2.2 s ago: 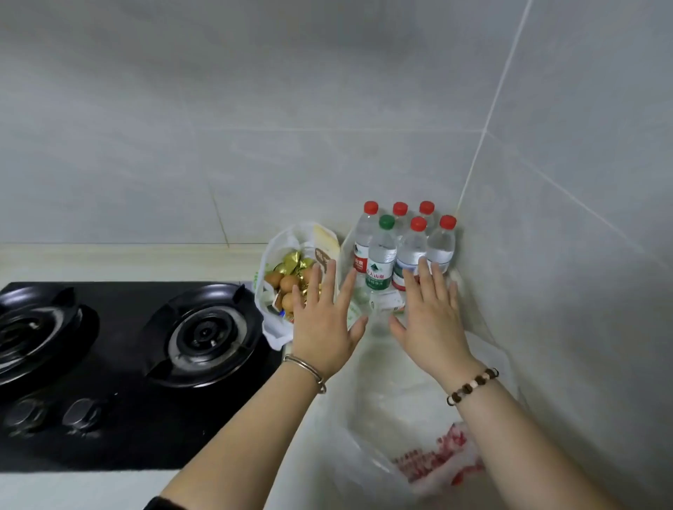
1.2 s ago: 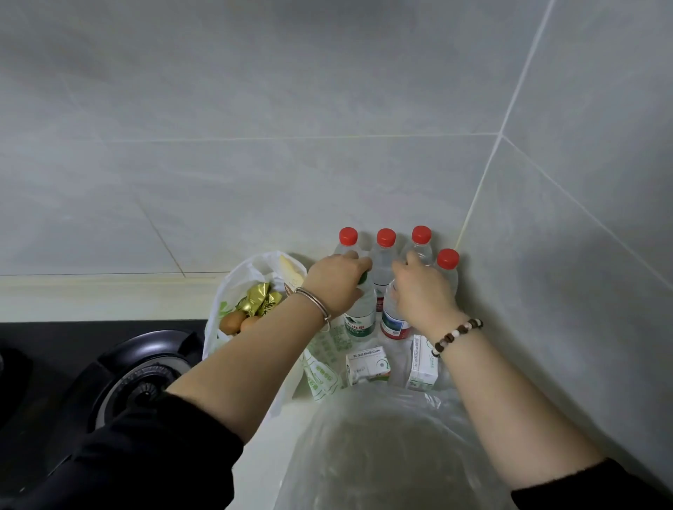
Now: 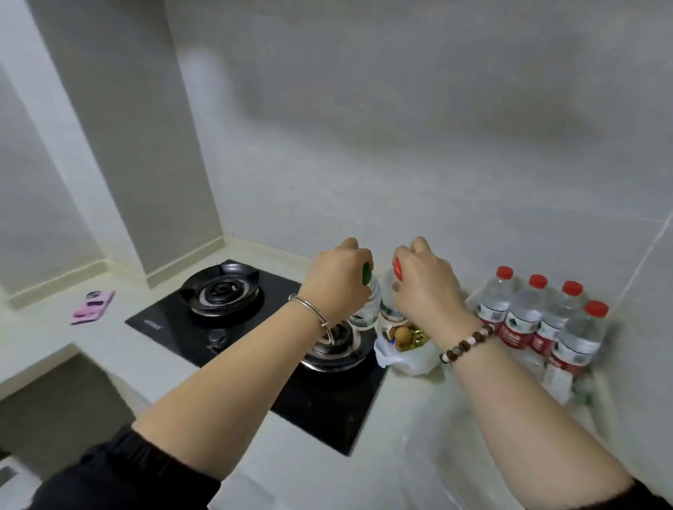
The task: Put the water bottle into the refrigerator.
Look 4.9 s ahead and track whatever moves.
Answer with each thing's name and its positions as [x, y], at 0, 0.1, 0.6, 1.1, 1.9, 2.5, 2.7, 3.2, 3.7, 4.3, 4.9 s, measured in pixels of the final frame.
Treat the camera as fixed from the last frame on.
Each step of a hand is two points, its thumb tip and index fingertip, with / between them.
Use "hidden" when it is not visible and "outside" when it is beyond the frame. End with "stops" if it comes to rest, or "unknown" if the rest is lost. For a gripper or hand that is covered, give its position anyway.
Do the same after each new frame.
green-capped water bottle: [365, 302] [310, 323] outside hidden hidden hidden hidden hidden hidden hidden hidden
red-capped water bottle with blue and red label: [392, 297] [337, 313] outside outside hidden hidden hidden hidden hidden hidden hidden
left hand: [361, 283]/[365, 272] [304, 293]/[311, 288] outside unknown
right hand: [402, 275]/[402, 270] [347, 287]/[347, 283] outside unknown

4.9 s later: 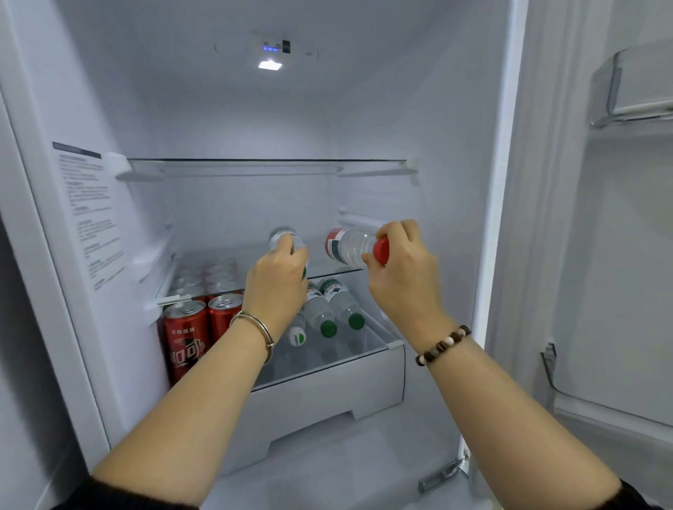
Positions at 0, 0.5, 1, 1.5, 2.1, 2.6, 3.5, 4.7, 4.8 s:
green-capped water bottle: [286, 246] [236, 246] [195, 244] [191, 239] [184, 239] [183, 239] [196, 257] hidden hidden
red-capped water bottle with blue and red label: [355, 247] [303, 246] [256, 242] [232, 235] [218, 236] [219, 239] [233, 252] hidden hidden
left hand: [296, 279]/[296, 268] [236, 265]/[235, 257] [218, 258]/[207, 236] [195, 266]/[183, 235] [189, 260]/[193, 255] [191, 255]/[194, 254] [339, 371]/[338, 333] unknown
right hand: [365, 256]/[379, 242] [311, 263]/[317, 254] [265, 261]/[272, 253] [243, 254]/[248, 244] [220, 252]/[221, 242] [220, 255]/[227, 229] [368, 367]/[381, 333] unknown

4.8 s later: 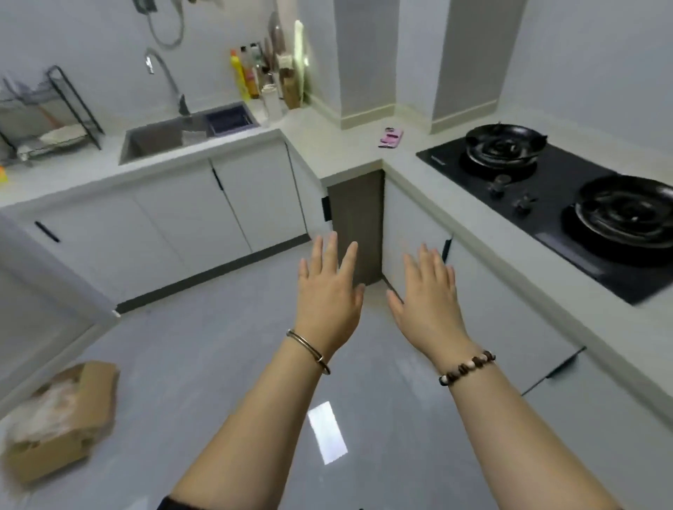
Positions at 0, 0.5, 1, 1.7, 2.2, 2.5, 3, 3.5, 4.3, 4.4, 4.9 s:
red-capped water bottle with red label: hidden outside outside outside outside outside outside outside [659, 149] [592, 156] [349, 217]
red-capped water bottle with red label: hidden outside outside outside outside outside outside outside outside [664, 135] [386, 196]
left hand: [363, 278]/[352, 236] [582, 238]/[591, 198] outside outside outside outside outside outside outside [663, 103]/[636, 100] [372, 174]/[353, 172]
right hand: [389, 284]/[406, 246] [602, 259]/[643, 229] outside outside outside outside outside outside outside [669, 108]/outside [373, 183]/[380, 175]

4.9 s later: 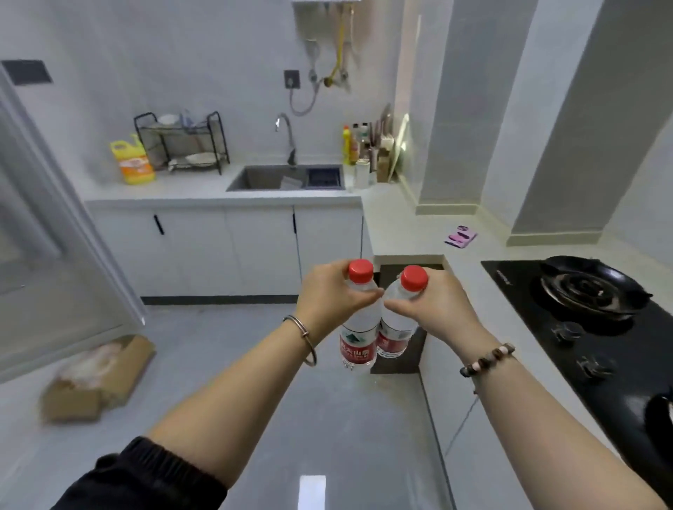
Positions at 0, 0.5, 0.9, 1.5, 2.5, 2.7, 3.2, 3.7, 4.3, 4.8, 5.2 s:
red-capped water bottle with red label: [360, 319] [159, 362] outside hidden hidden hidden hidden hidden hidden hidden hidden
red-capped water bottle with red label: [400, 314] [215, 340] outside outside hidden hidden hidden hidden hidden hidden hidden
left hand: [386, 291]/[369, 283] [171, 325]/[148, 326] outside unknown
right hand: [385, 300]/[397, 294] [194, 336]/[218, 322] outside outside unknown

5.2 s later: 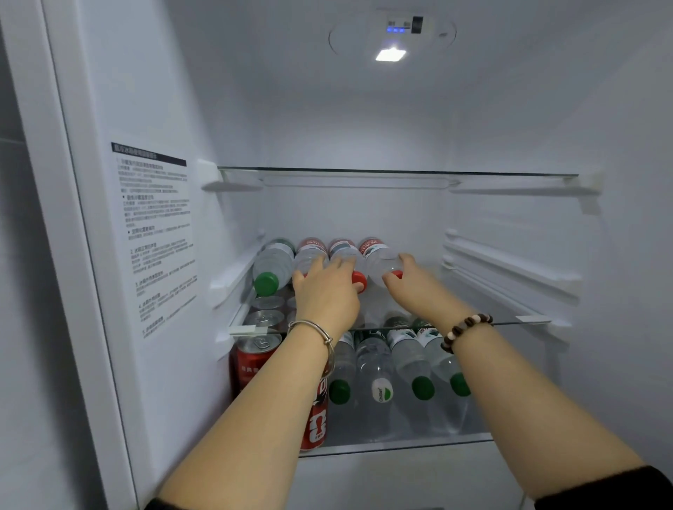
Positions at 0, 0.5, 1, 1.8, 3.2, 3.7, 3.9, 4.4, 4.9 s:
red-capped water bottle with red label: [348, 262] [347, 262] [352, 276] stops
left hand: [355, 277]/[353, 247] [363, 277]/[352, 263] [417, 368]/[419, 335] outside unknown
right hand: [388, 274]/[397, 253] [388, 270]/[400, 268] [447, 365]/[470, 333] outside unknown

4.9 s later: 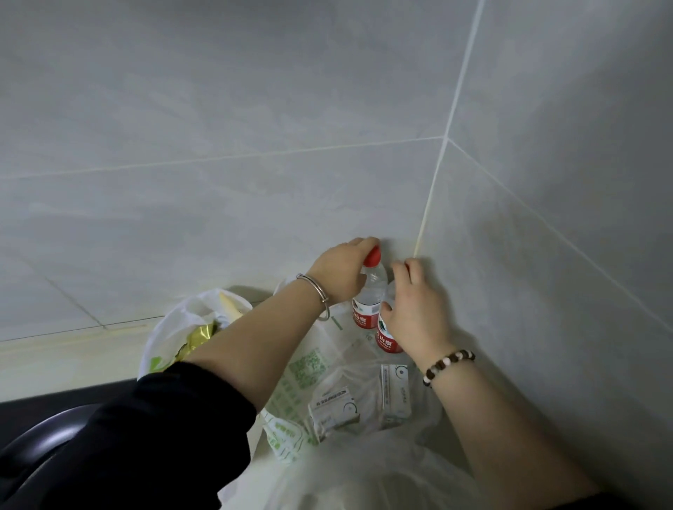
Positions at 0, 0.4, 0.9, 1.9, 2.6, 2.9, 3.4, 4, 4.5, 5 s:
red-capped water bottle with red label: [369, 289] [361, 303] [316, 320] hidden hidden hidden hidden hidden hidden hidden
left hand: [359, 276]/[373, 249] [358, 293]/[362, 272] [311, 309]/[304, 283] unknown
right hand: [386, 309]/[394, 273] [388, 292]/[397, 270] [381, 286]/[378, 279] unknown

